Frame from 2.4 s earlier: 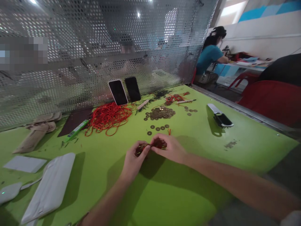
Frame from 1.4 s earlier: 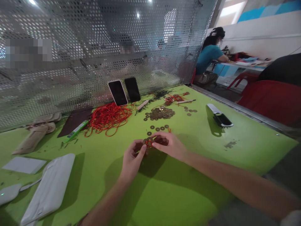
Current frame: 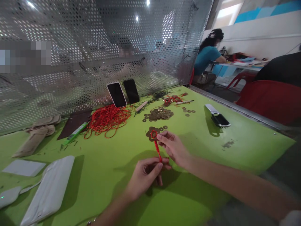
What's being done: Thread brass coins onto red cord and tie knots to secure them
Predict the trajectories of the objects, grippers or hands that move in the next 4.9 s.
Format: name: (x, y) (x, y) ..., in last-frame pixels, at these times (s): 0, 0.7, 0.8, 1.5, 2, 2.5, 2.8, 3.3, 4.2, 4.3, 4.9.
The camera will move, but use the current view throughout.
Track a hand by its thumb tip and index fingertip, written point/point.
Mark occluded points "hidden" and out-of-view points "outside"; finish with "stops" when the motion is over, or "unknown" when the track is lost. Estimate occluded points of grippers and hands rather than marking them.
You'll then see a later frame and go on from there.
brass coin charm tied with red cord: (153, 134) (148, 143) (149, 143) (154, 136) (160, 129) (155, 135) (155, 137) (156, 139) (157, 144) (156, 142) (156, 146)
left hand: (163, 164)/(169, 163) (155, 154)/(154, 150) (155, 155)/(155, 151) (164, 163)/(164, 158) (171, 170)/(172, 169) (159, 156)/(158, 151) (159, 155)/(160, 154) (160, 159)/(160, 156) (160, 157)/(160, 154) (161, 158)/(160, 156) (161, 159)/(160, 155)
right hand: (157, 137)/(160, 137) (153, 146)/(155, 143) (153, 146)/(154, 141) (157, 140)/(161, 134) (162, 131)/(168, 126) (159, 139)/(165, 131) (157, 143)/(163, 132) (157, 144)/(160, 131) (155, 150)/(155, 134) (155, 149)/(154, 137) (154, 145)/(152, 140)

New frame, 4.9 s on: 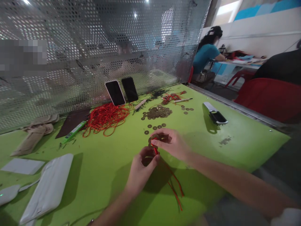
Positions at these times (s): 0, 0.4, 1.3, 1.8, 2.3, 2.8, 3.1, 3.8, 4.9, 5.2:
brass coin charm tied with red cord: (154, 144) (152, 147) (149, 145) (150, 145) (149, 145) (148, 143) (148, 143) (145, 143) stops
left hand: (159, 156)/(158, 152) (155, 153)/(156, 151) (147, 148)/(147, 148) (146, 148)/(146, 146) (145, 147)/(145, 147) (149, 148)/(148, 144) (151, 150)/(151, 146) (148, 148)/(147, 150) (146, 147)/(145, 147) (147, 149)/(146, 147)
right hand: (152, 142)/(150, 137) (151, 143)/(148, 142) (152, 141)/(147, 139) (152, 142)/(146, 140) (152, 141)/(148, 139) (151, 145)/(148, 139) (151, 144)/(149, 138) (150, 150)/(146, 139) (148, 151)/(147, 150) (150, 152)/(149, 152)

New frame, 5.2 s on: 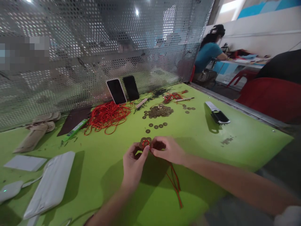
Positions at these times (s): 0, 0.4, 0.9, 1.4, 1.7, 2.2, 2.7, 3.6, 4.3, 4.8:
brass coin charm tied with red cord: (145, 143) (144, 143) (145, 143) (143, 142) (142, 141) (141, 140) (138, 139) (144, 144) (163, 115) (167, 98)
left hand: (149, 147)/(147, 146) (148, 147)/(145, 148) (147, 146)/(145, 147) (147, 145)/(146, 145) (145, 144)/(144, 144) (144, 144)/(142, 142) (141, 143)/(140, 142) (144, 142)/(139, 138) (146, 145)/(144, 143) (146, 145)/(145, 144)
right hand: (152, 151)/(150, 151) (150, 150)/(150, 151) (149, 150)/(149, 150) (147, 152)/(149, 152) (147, 152)/(149, 153) (148, 154)/(151, 156) (148, 156)/(150, 156) (151, 148)/(152, 151) (166, 108)/(167, 113) (171, 87)/(170, 91)

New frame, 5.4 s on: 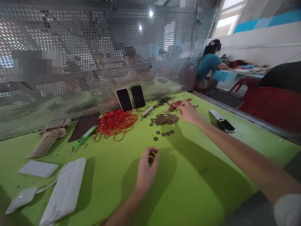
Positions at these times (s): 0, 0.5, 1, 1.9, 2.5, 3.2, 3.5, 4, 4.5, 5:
length of red cord: hidden hidden hidden hidden hidden hidden hidden (132, 131) (146, 160) (185, 162)
brass coin: (156, 139) (156, 139) (155, 138) (152, 140) (152, 142) stops
brass coin: (158, 132) (158, 132) (159, 136) (157, 142) stops
brass coin: (163, 134) hidden hidden (161, 140) stops
brass coin: (168, 134) hidden hidden hidden (165, 139) stops
left hand: (158, 154)/(159, 153) (160, 157)/(158, 145) (165, 154)/(159, 141) (160, 152)/(157, 143) (161, 153)/(158, 143) (162, 153)/(158, 143) (146, 146)/(142, 139) (142, 146)/(138, 138) (164, 168)/(172, 161) (176, 193)/(186, 191)
right hand: (181, 112)/(178, 109) (167, 137)/(158, 134) (172, 140)/(162, 135) (166, 149)/(158, 145) (171, 140)/(165, 138) (171, 141)/(165, 140) (170, 142)/(165, 141) (169, 141)/(163, 139) (164, 154)/(162, 157) (180, 123)/(173, 130)

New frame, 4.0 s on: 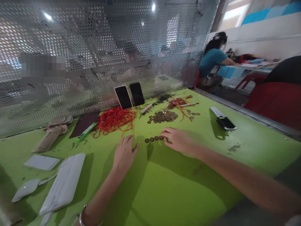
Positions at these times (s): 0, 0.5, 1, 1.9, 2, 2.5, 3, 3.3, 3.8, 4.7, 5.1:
length of red cord: (129, 129) (141, 157) (178, 159) (178, 187) (179, 187) (179, 190) (182, 187) (186, 180) (186, 184) stops
left hand: (138, 143)/(135, 136) (158, 165)/(166, 158) (168, 189)/(178, 188) (143, 157)/(145, 150) (144, 157)/(146, 146) (150, 166)/(155, 165) (148, 164)/(150, 165) (145, 170)/(147, 161) (121, 166)/(126, 165) (131, 168)/(135, 173) (136, 172)/(140, 174)
right hand: (165, 138)/(159, 137) (158, 151)/(157, 154) (175, 120)/(168, 127) (167, 181)/(168, 187) (171, 190)/(172, 190) (176, 169)/(178, 175) (184, 142)/(183, 148) (179, 127)/(174, 132) (153, 169)/(152, 166) (153, 165)/(152, 165) (150, 171)/(148, 164)

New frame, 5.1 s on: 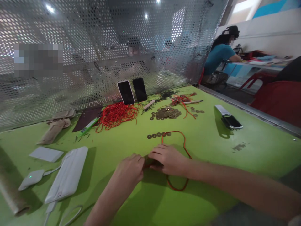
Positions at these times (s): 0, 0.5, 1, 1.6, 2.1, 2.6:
left hand: (138, 167)/(141, 169) (148, 162)/(150, 163) (147, 161)/(150, 160) (148, 160)/(149, 157) (149, 160)/(151, 159) (150, 159)/(152, 157)
right hand: (151, 167)/(150, 160) (152, 163)/(150, 163) (154, 161)/(153, 162) stops

